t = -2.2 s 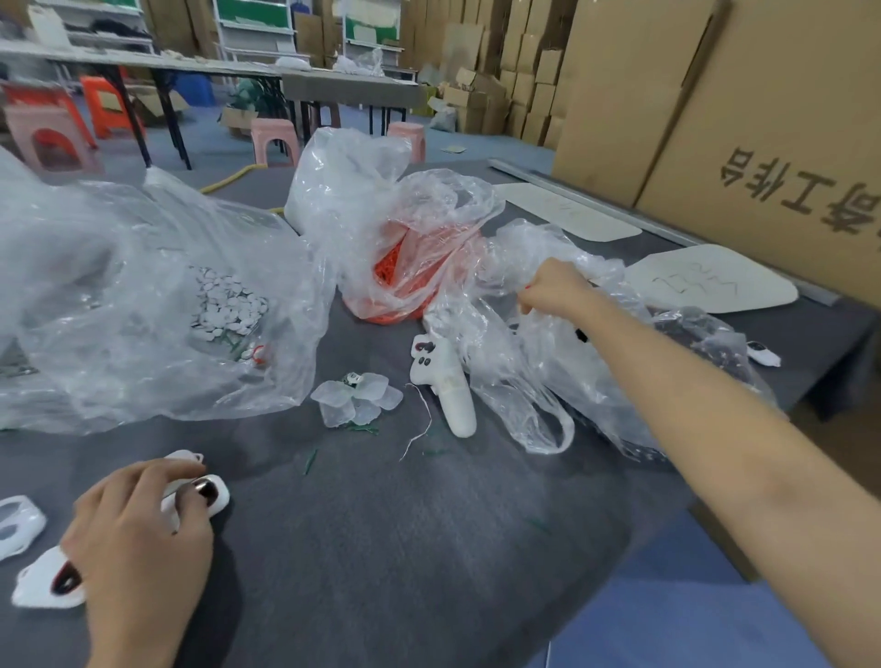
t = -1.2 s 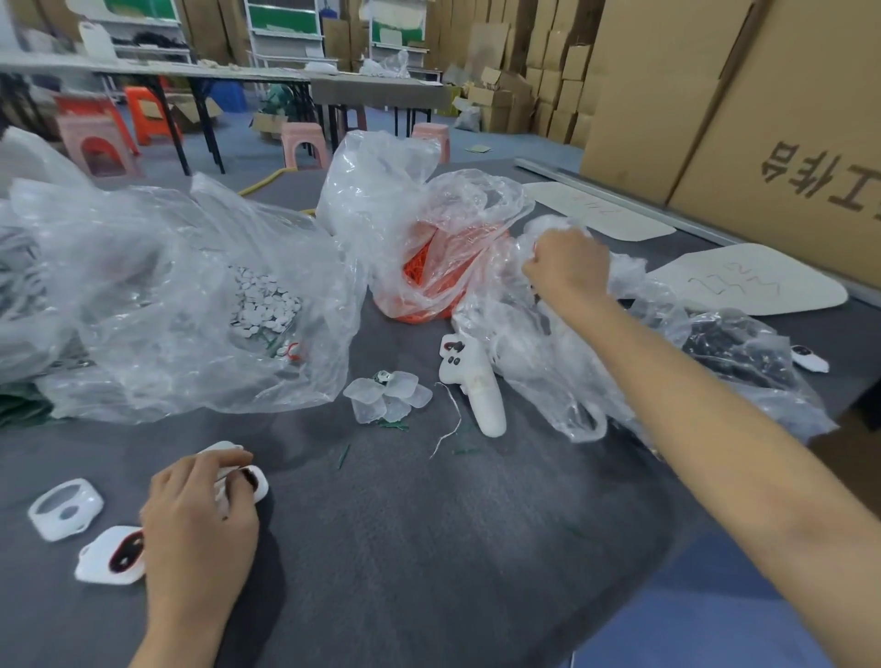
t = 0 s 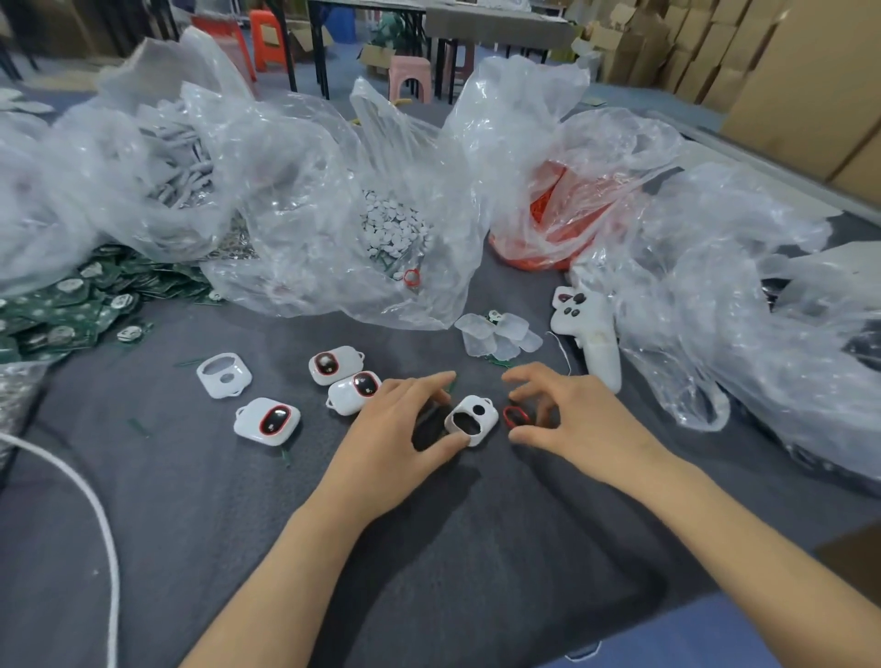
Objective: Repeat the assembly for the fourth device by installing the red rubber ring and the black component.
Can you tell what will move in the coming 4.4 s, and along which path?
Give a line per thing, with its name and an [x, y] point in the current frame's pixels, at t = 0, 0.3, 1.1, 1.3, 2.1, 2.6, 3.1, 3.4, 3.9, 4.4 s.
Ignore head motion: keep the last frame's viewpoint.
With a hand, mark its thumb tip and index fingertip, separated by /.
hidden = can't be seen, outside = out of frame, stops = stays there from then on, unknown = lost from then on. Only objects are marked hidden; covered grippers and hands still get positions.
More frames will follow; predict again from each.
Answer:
red rubber ring: [516, 416] [515, 428] [462, 420] [461, 419] [459, 416] [460, 416] [459, 417] [457, 416] [457, 415] [464, 412]
left hand: [468, 433]/[459, 371] [478, 455]/[455, 390] [453, 438]/[449, 399] [451, 434]/[451, 404] [449, 432]/[450, 401] [450, 431]/[450, 402] [449, 431]/[449, 404] [450, 423]/[449, 404] [448, 415]/[448, 412] [455, 413]/[451, 412]
right hand: [503, 436]/[496, 384] [507, 447]/[507, 422] [450, 435]/[451, 408] [451, 433]/[451, 408] [451, 428]/[450, 405] [449, 430]/[446, 407] [449, 433]/[453, 412] [446, 432]/[454, 416] [447, 435]/[456, 418] [449, 441]/[459, 418]

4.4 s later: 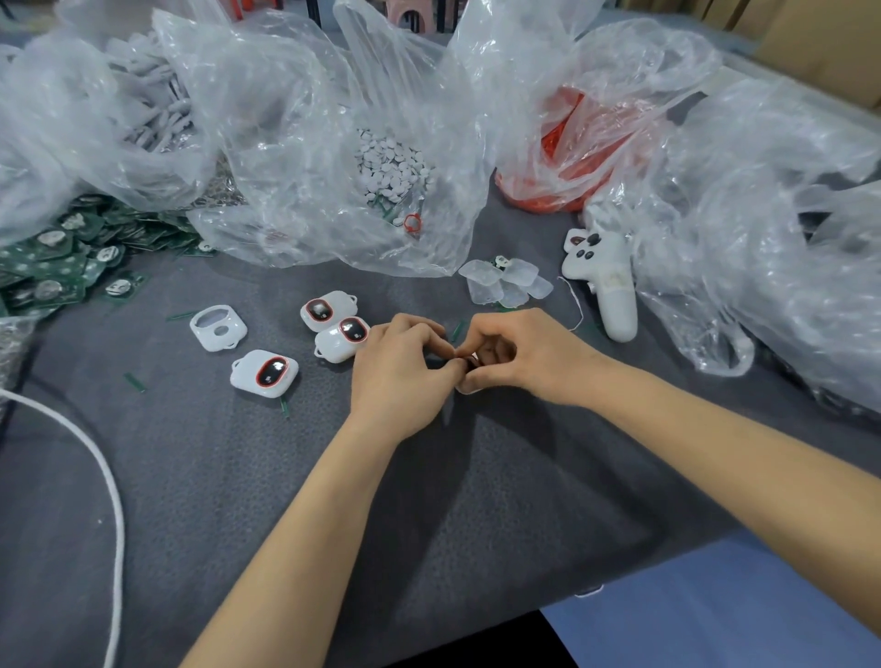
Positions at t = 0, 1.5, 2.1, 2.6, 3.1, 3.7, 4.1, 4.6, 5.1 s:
white plastic device shell: [469, 369] [465, 376] [463, 377] [500, 348] [493, 349] [447, 338] [458, 336] [437, 349] [437, 345]
red rubber ring: [471, 361] [457, 372] [462, 370] [495, 345] [493, 339] [469, 340] [453, 341] [434, 342] [439, 337]
black oval insert: hidden hidden hidden hidden hidden hidden [676, 188] [477, 318] [484, 326]
left hand: [462, 362]/[458, 361] [475, 377]/[455, 363] [485, 375]/[450, 347] [505, 357]/[510, 339] [492, 344]/[495, 308] [470, 323]/[460, 351] [472, 334]/[457, 344] [445, 342]/[454, 306] [449, 337]/[443, 316]
right hand: [455, 390]/[466, 367] [478, 367]/[473, 354] [467, 356]/[472, 352] [820, 249]/[802, 249] [772, 249]/[778, 242] [784, 263]/[783, 262] [677, 200]/[693, 184] [485, 328]/[489, 313] [489, 325]/[492, 312]

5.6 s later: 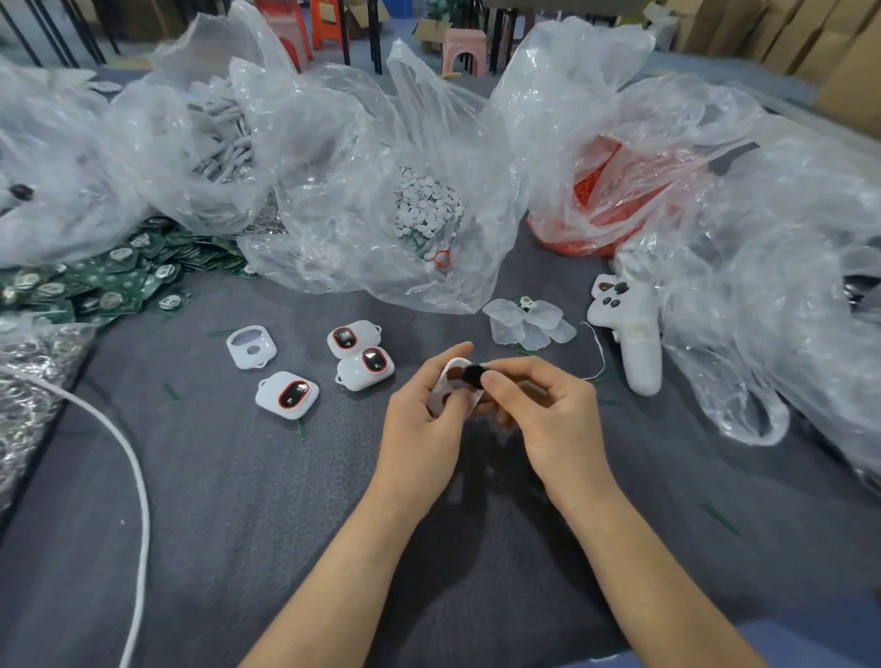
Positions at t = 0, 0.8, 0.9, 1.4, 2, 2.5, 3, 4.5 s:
white plastic device shell: [454, 386] [472, 396] [472, 398] [475, 401] [475, 389] [483, 387] [480, 392] [474, 389]
black oval insert: [474, 376] [482, 389] [482, 391] [485, 398] [483, 380] [492, 382] [489, 384] [482, 381]
left hand: [468, 393]/[479, 344] [476, 384]/[494, 359] [477, 381]/[498, 363] [476, 384]/[494, 368] [481, 390]/[490, 373] [493, 398]/[500, 366] [486, 397]/[491, 377] [477, 384]/[481, 372]

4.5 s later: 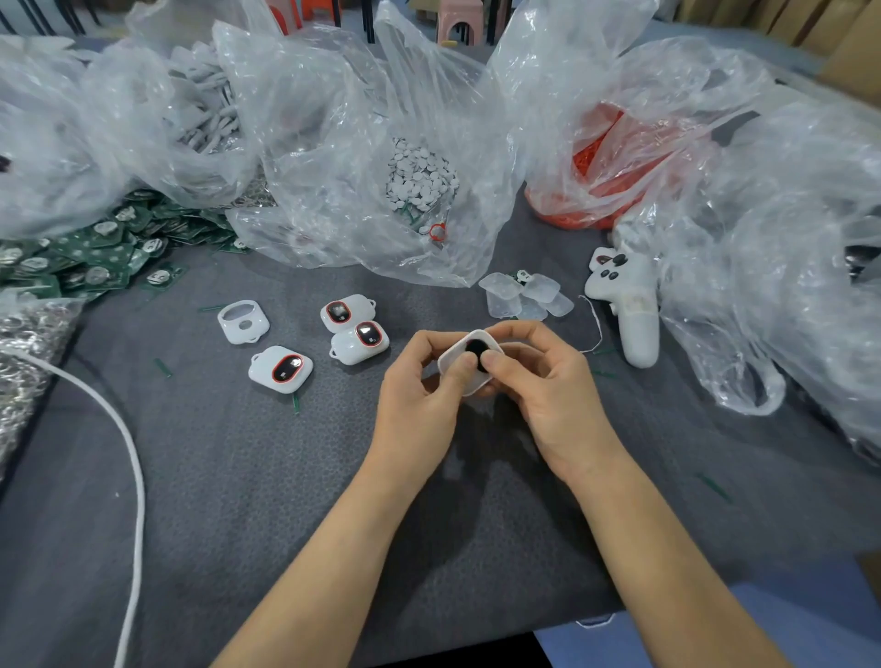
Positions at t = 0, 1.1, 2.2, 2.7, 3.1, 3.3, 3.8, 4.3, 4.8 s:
white plastic device shell: [469, 361] [469, 361] [470, 349] [484, 345] [487, 354] stops
red rubber ring: hidden hidden hidden [497, 338] [495, 351] stops
black oval insert: [478, 353] [482, 355] [476, 350] [497, 338] [495, 351] stops
left hand: [473, 355]/[476, 344] [488, 372]/[494, 322] [470, 365]/[471, 334] [459, 380]/[482, 365] [476, 362]/[481, 334] [480, 355]/[484, 333] [479, 355]/[486, 343] stops
right hand: [481, 355]/[480, 340] [481, 350]/[473, 332] [481, 352]/[479, 338] [487, 352]/[497, 315] [488, 352]/[484, 338] [485, 358]/[483, 346] [482, 362]/[482, 354] [487, 353]/[485, 344] [489, 352]/[482, 344]

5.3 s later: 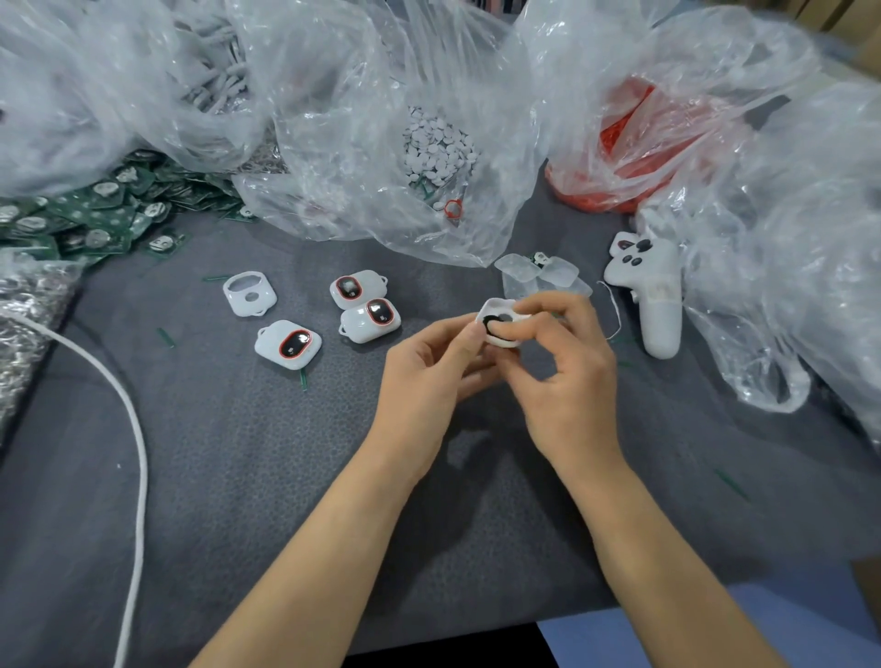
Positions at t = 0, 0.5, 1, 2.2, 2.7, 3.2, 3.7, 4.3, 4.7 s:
white plastic device shell: [500, 322] [496, 336] [500, 323] [510, 329] [512, 342] [515, 347] [521, 348] stops
black oval insert: [496, 325] [486, 336] [496, 340] [495, 334] [498, 346] [499, 346] [503, 344] [507, 352] [510, 352]
left hand: [475, 327]/[496, 315] [490, 348]/[501, 313] [485, 345]/[488, 298] [491, 353]/[503, 322] [500, 349]/[516, 330] [502, 363]/[514, 313] [504, 361]/[518, 326] [506, 362]/[514, 334] [523, 377]/[521, 318]
right hand: [492, 341]/[497, 330] [504, 336]/[525, 316] [501, 334]/[503, 330] [497, 348]/[499, 324] [501, 350]/[490, 341] [504, 348]/[486, 342] [507, 344]/[490, 337] [502, 335]/[501, 348] [505, 339]/[495, 342]

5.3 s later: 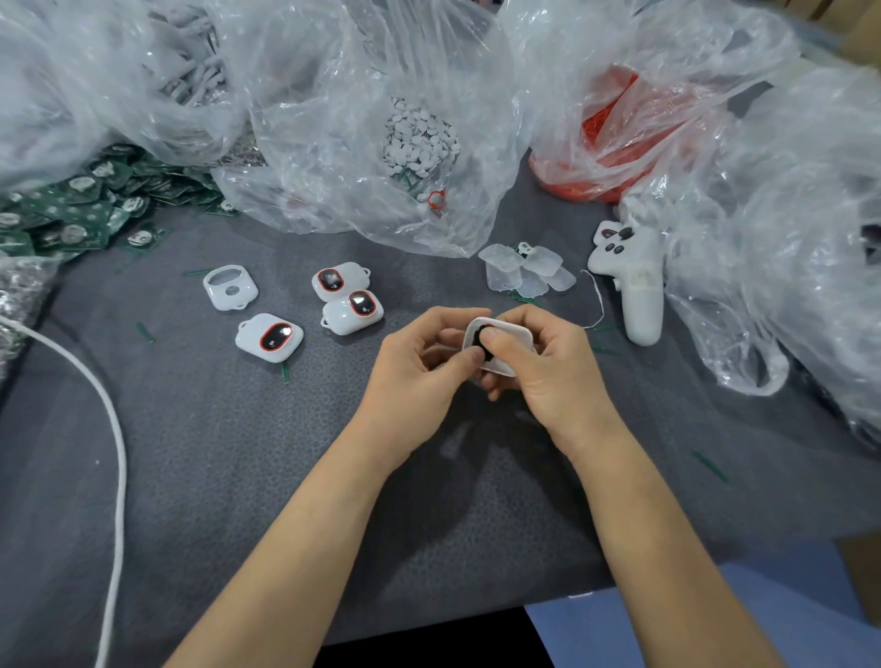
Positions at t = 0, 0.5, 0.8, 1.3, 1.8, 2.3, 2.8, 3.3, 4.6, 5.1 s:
black oval insert: [483, 342] [484, 343] [488, 326] [483, 327] [493, 329] [498, 331] [493, 331] [492, 324] [490, 327] [475, 337]
left hand: [478, 355]/[494, 320] [482, 356]/[492, 334] [473, 335]/[484, 304] [477, 311]/[486, 324] [465, 313]/[484, 329] [474, 324]/[491, 327] [467, 332]/[488, 319] [477, 343]/[484, 321] [475, 334]/[487, 313] [465, 336]/[475, 317]
right hand: [481, 331]/[485, 338] [481, 334]/[478, 340] [487, 317]/[483, 319] [478, 333]/[466, 322] [490, 334]/[478, 331] [496, 336]/[483, 336] [491, 336]/[475, 330] [495, 325]/[477, 317] [485, 340]/[477, 324] [476, 329]/[487, 348]

